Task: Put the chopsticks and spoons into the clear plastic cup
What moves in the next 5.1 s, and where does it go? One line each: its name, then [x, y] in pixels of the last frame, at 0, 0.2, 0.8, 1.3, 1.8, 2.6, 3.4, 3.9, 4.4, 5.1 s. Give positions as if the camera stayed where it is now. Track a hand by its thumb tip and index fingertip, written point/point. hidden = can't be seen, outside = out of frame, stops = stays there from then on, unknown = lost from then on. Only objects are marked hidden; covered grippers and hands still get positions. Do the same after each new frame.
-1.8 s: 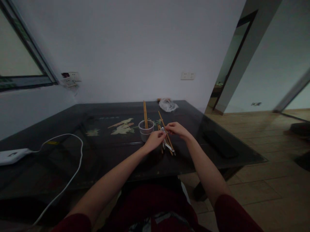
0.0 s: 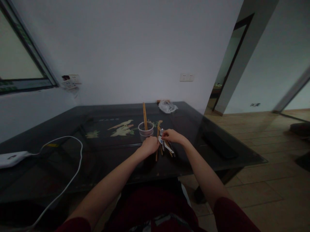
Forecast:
pair of wooden chopsticks: [157, 141] [157, 142] [158, 143] [158, 142] [155, 144] [156, 140] [164, 134] [164, 127] [162, 129] [161, 129]
left hand: [159, 141]/[157, 145] [158, 141]/[156, 143] [161, 143]/[156, 144] [161, 145]/[157, 144] [159, 146]/[154, 145] [158, 143]/[155, 143] [164, 140]/[161, 139] [163, 133]/[164, 133] [164, 134]/[162, 135] [164, 135]/[163, 136]
right hand: [162, 139]/[163, 140] [162, 138]/[163, 139] [162, 137]/[163, 138] [163, 137]/[163, 138] [163, 137]/[163, 138] [164, 135]/[165, 137] [162, 124]/[164, 128] [163, 124]/[163, 126] [160, 127]/[162, 129] [160, 130]/[161, 130]

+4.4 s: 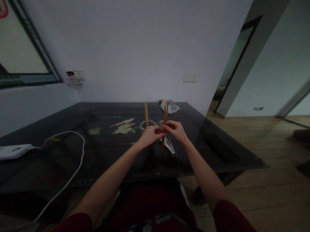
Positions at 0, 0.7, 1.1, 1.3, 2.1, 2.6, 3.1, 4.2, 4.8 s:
pair of wooden chopsticks: [164, 129] [163, 129] [163, 129] [163, 129] [164, 129] [164, 129] [147, 112] [144, 115] [145, 116]
left hand: [166, 134]/[164, 135] [166, 134]/[165, 136] [165, 134]/[164, 136] [165, 134]/[164, 135] [165, 132]/[164, 132] [165, 132]/[165, 132] [151, 115]/[149, 117] [145, 116]/[143, 119] [146, 121]/[144, 123]
right hand: [163, 127]/[164, 129] [163, 129]/[163, 129] [164, 127]/[165, 127] [164, 128]/[165, 128] [164, 128]/[165, 129] [163, 129]/[164, 129] [165, 122]/[163, 123] [149, 140]/[148, 124] [149, 140]/[149, 126]

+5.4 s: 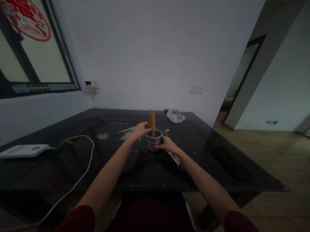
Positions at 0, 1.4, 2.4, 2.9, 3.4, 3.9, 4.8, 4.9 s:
left hand: [152, 129]/[150, 129] [153, 125]/[151, 128] [153, 126]/[151, 127] [152, 126]/[151, 129] [152, 125]/[150, 126] [149, 120]/[149, 120] [174, 157]/[171, 161] [173, 158]/[169, 161]

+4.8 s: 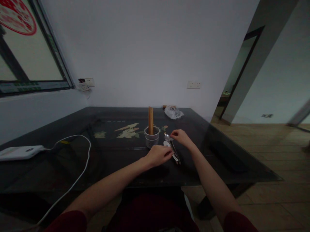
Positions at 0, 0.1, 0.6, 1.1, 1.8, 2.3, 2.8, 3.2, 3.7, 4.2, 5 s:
metal spoon: [170, 143] [170, 143] [170, 143] [171, 144] [170, 141] [178, 140] [177, 142] stops
left hand: [173, 153]/[170, 157] [171, 154]/[168, 157] [169, 154]/[168, 155] [169, 154]/[171, 150] [167, 154]/[168, 150] [167, 154]/[168, 149] [168, 153]/[168, 148] [168, 152]/[170, 147] [168, 152]/[170, 148] [169, 152]/[169, 152] [169, 153]/[169, 152]
right hand: [171, 136]/[171, 137] [171, 139]/[172, 139] [170, 146]/[173, 145] [170, 146]/[172, 146] [170, 143]/[173, 145] [177, 140]/[179, 141] [177, 142]/[179, 142] [177, 142]/[179, 141] [173, 134]/[173, 134] [165, 135]/[168, 133] [165, 135]/[168, 133]

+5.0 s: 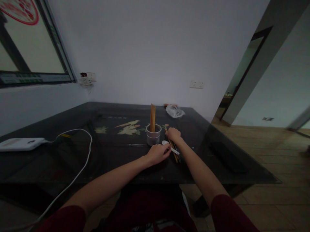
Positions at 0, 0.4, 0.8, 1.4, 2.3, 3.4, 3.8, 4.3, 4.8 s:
pair of wooden chopsticks: [172, 144] [174, 142] [178, 132] [171, 128] [167, 130] stops
left hand: [170, 151]/[169, 151] [170, 151]/[170, 151] [169, 151]/[170, 150] [168, 142]/[168, 138] [166, 140]/[164, 142] stops
right hand: [166, 134]/[169, 132] [171, 128]/[173, 130] [178, 119]/[180, 121] [171, 117]/[173, 118] [166, 125]/[166, 124] [167, 129]/[167, 127] stops

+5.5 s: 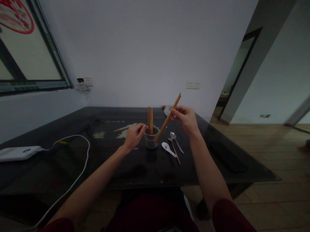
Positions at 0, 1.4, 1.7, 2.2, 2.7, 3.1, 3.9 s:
pair of wooden chopsticks: [169, 117] [155, 121] stops
left hand: [146, 127]/[148, 130] [153, 144]/[150, 134] stops
right hand: [171, 111]/[171, 112] [153, 117]/[155, 118] [152, 118]/[155, 119] [152, 119]/[154, 120] stops

